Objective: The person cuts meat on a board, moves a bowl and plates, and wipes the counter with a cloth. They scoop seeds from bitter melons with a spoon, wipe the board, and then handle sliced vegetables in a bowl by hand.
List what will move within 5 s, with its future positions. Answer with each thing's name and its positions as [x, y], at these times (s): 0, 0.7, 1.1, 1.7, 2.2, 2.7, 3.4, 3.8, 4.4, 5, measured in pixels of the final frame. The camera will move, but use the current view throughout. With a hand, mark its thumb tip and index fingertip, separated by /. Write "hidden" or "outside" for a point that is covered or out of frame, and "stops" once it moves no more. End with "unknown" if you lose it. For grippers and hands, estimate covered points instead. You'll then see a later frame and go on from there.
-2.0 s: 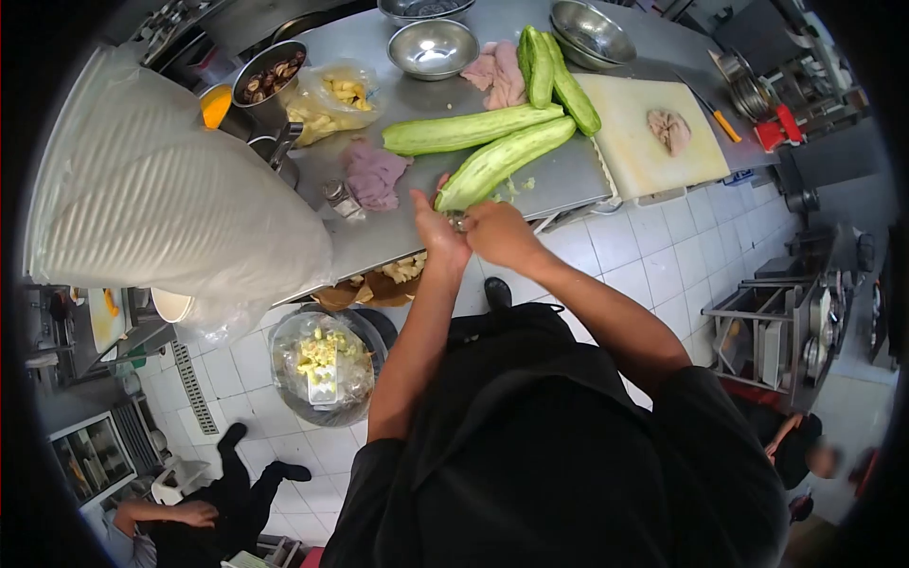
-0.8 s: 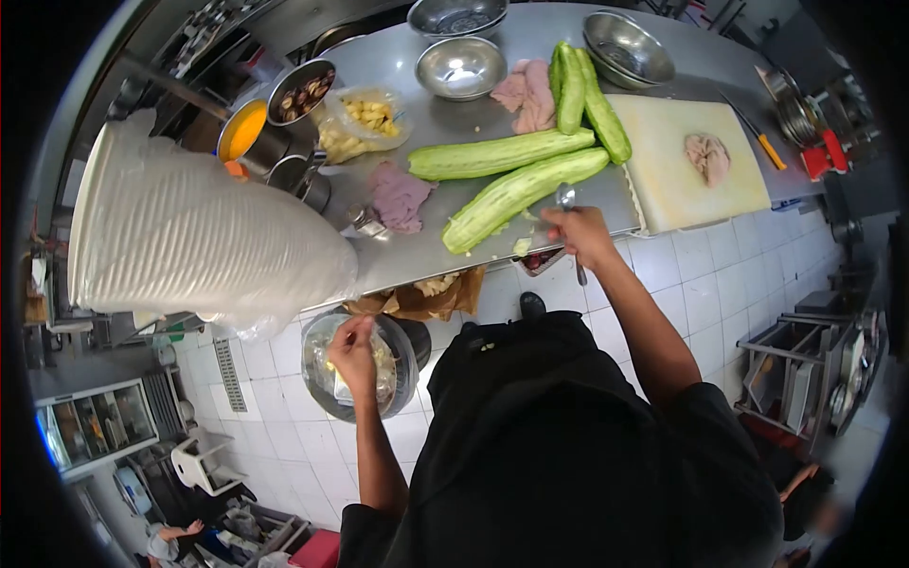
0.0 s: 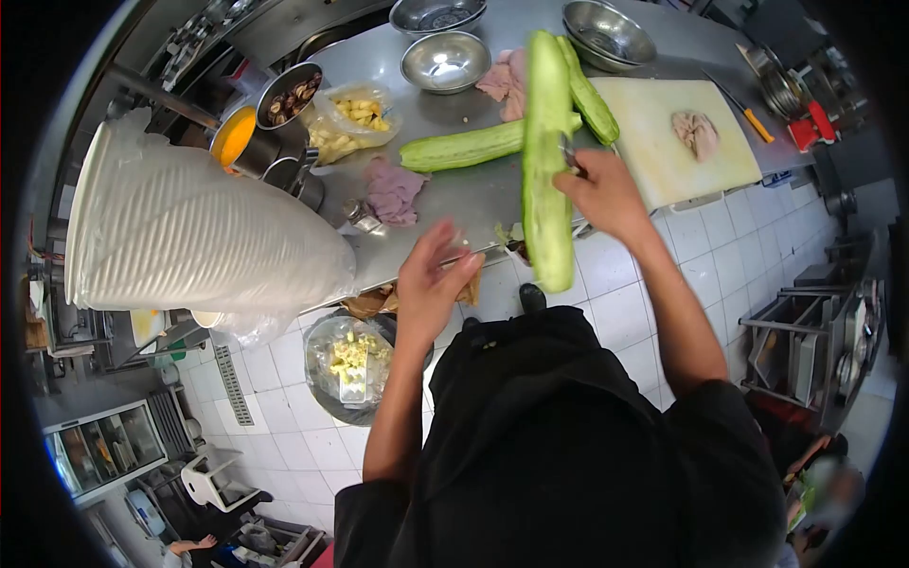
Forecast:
long bitter melon half: [547, 159] [521, 169] [501, 183] [505, 199] [504, 197] [513, 198] [512, 194] [516, 188] [525, 179] [530, 176]
long metal spoon: [572, 165] [615, 178] [598, 150] [574, 192] [590, 166] [590, 176] [567, 185] [548, 207] [549, 188] [538, 211]
left hand: [461, 253]/[440, 222] [474, 200]/[446, 179] [555, 167]/[529, 146] [563, 192]/[544, 158] [560, 192]/[542, 157] [520, 216]/[493, 184] [526, 213]/[497, 180] [526, 209]/[495, 177] [486, 222]/[474, 213] [483, 218]/[473, 211]
right hand: [563, 179]/[564, 179] [616, 181]/[616, 182] [605, 159]/[605, 155] [581, 192]/[585, 186] [584, 182]/[587, 181] [584, 177]/[588, 172] [564, 188]/[566, 180] [547, 202]/[550, 194] [545, 197]/[548, 192] [528, 208]/[534, 207]

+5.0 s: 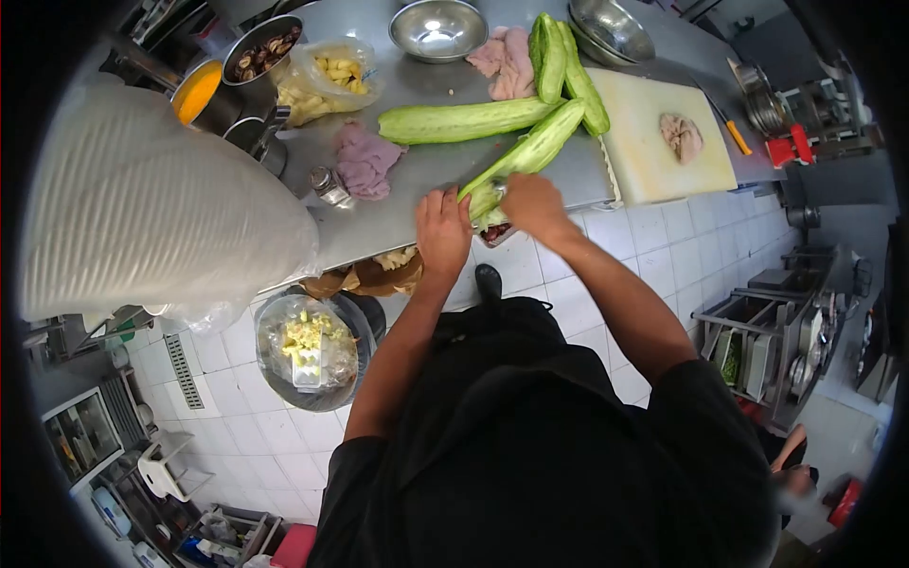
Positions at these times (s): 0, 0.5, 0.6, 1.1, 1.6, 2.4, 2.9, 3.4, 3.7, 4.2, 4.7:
long bitter melon half: [525, 159] [525, 159] [521, 158] [514, 161] [514, 164] [516, 163] [517, 159] [519, 156] [505, 152] [495, 150] [495, 150]
long metal spoon: [523, 196] [556, 205] [541, 190] [544, 177] [530, 186] [511, 217] [519, 203] [515, 204] [526, 202] [581, 234] [612, 243]
left hand: [466, 198]/[456, 190] [464, 199]/[455, 193] [464, 198]/[455, 192] [454, 201]/[438, 191] [436, 192]/[458, 192] [426, 187]/[463, 185] [427, 183]/[465, 182] [422, 173]/[463, 172] [419, 157]/[422, 148] [491, 233]/[506, 224] [504, 217]/[512, 210]
right hand: [513, 192]/[518, 190] [507, 187]/[510, 186] [504, 185]/[508, 186] [523, 173]/[530, 167] [512, 183]/[514, 181] [484, 217]/[492, 211] [494, 202]/[499, 197] [481, 201]/[488, 199] [499, 193]/[503, 201] [569, 209]/[563, 216] [602, 219]/[597, 225]

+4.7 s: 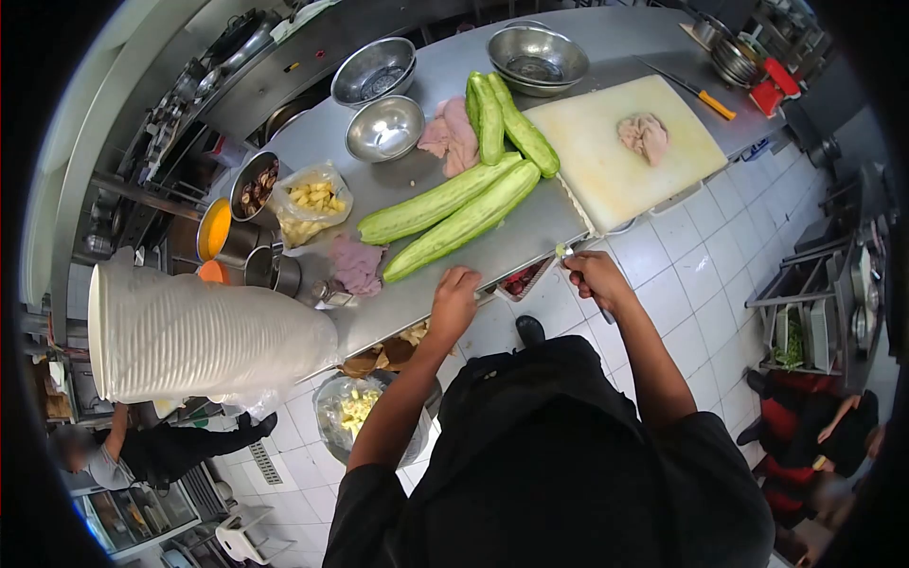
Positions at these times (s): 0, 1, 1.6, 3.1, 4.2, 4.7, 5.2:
long metal spoon: [584, 281] [355, 395] [437, 325] [529, 225] [665, 121] [710, 96] [722, 84]
pale pink cloth: [642, 138] [642, 138] [642, 138] [599, 153] [715, 111] [715, 119] [715, 119]
orange-handled knife: [696, 91] [696, 91] [696, 91] [696, 91] [696, 91] [691, 86] [712, 113]
left hand: [473, 287]/[478, 279] [346, 405]/[321, 397] [348, 445]/[335, 437] [544, 244]/[561, 244] [676, 135]/[680, 144] [715, 105]/[720, 119] [729, 95]/[734, 108]
right hand: [567, 261]/[565, 268] [362, 401]/[366, 406] [445, 335]/[444, 332] [599, 166]/[584, 159] [718, 117]/[712, 109] [715, 103]/[711, 99] [729, 119]/[725, 115]

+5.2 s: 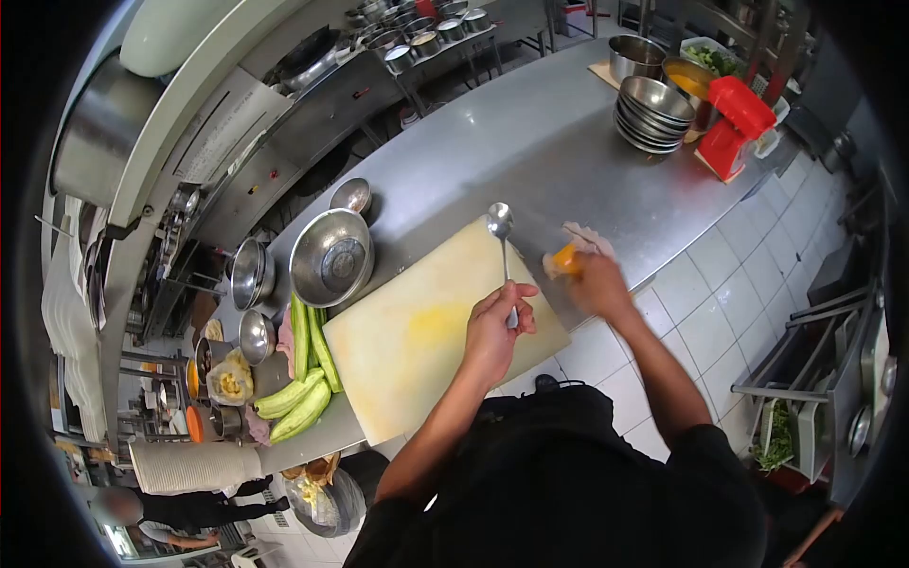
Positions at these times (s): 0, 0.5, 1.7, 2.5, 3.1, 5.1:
long metal spoon: [504, 260] [498, 310] [793, 265] hidden hidden hidden
orange-handled knife: [560, 261] [495, 292] stops
white paper order ticket: hidden outside outside outside [297, 104] hidden
left hand: [509, 284]/[533, 295] [497, 336]/[517, 351] [689, 155]/[640, 145] outside [279, 163]/[305, 166] unknown
right hand: [575, 277]/[574, 267] [517, 281]/[514, 284] [791, 267]/[783, 269] outside outside unknown

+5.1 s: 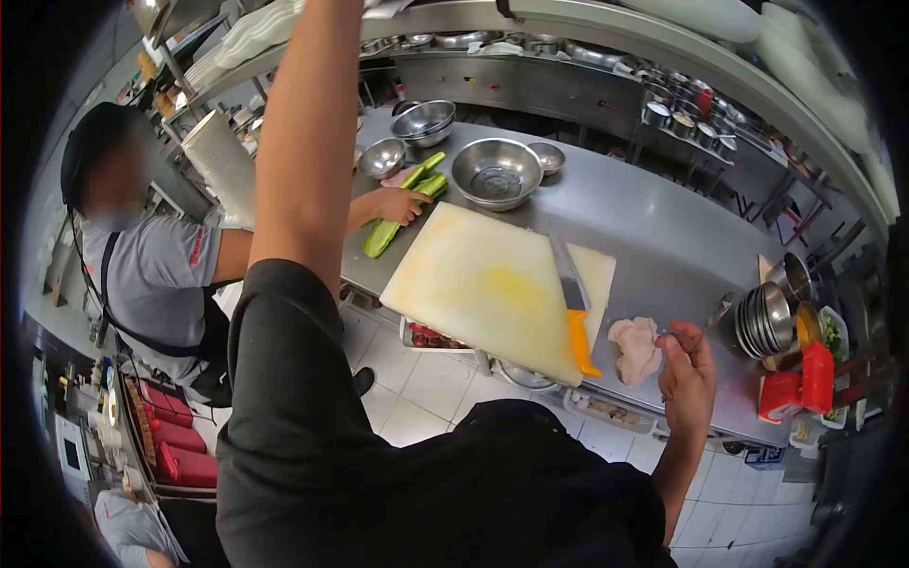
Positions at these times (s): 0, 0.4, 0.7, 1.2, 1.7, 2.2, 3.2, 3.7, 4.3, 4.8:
long metal spoon: hidden [680, 319] [672, 360] [664, 384] [645, 376] [659, 388] hidden hidden hidden hidden

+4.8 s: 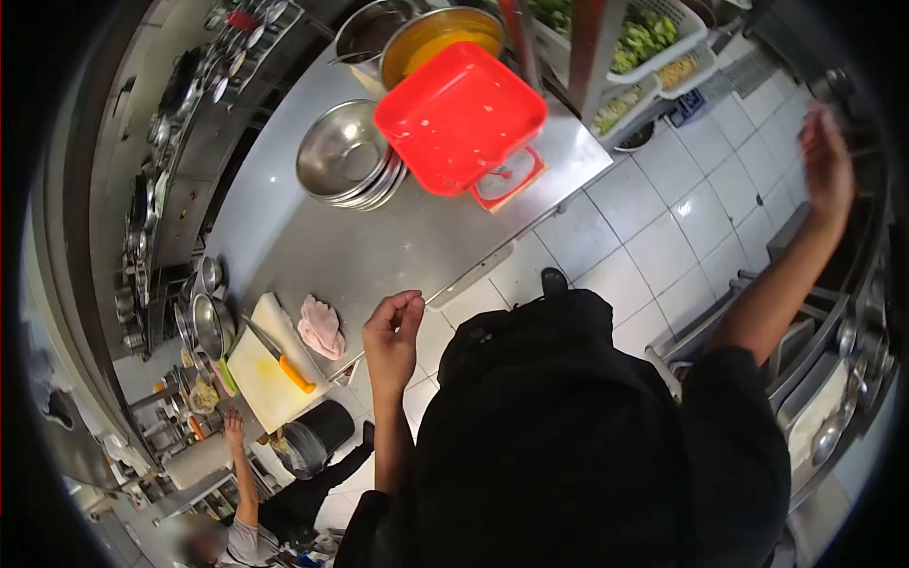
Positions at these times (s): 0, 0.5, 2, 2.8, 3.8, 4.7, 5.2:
steel bowl of sliced greens: hidden hidden [538, 230] [537, 268] [343, 451] [322, 400] [321, 448]
left hand: [419, 302]/[418, 296] [452, 318]/[447, 308] [425, 445]/[416, 437] [467, 434]/[455, 425] [352, 466]/[348, 469] [334, 436]/[329, 437] [337, 458]/[332, 462]
right hand: [823, 120]/[812, 104] [601, 258]/[597, 260] [530, 252]/[530, 258] [560, 277]/[563, 283] [374, 437]/[389, 437] [351, 350]/[361, 341] [374, 452]/[367, 452]

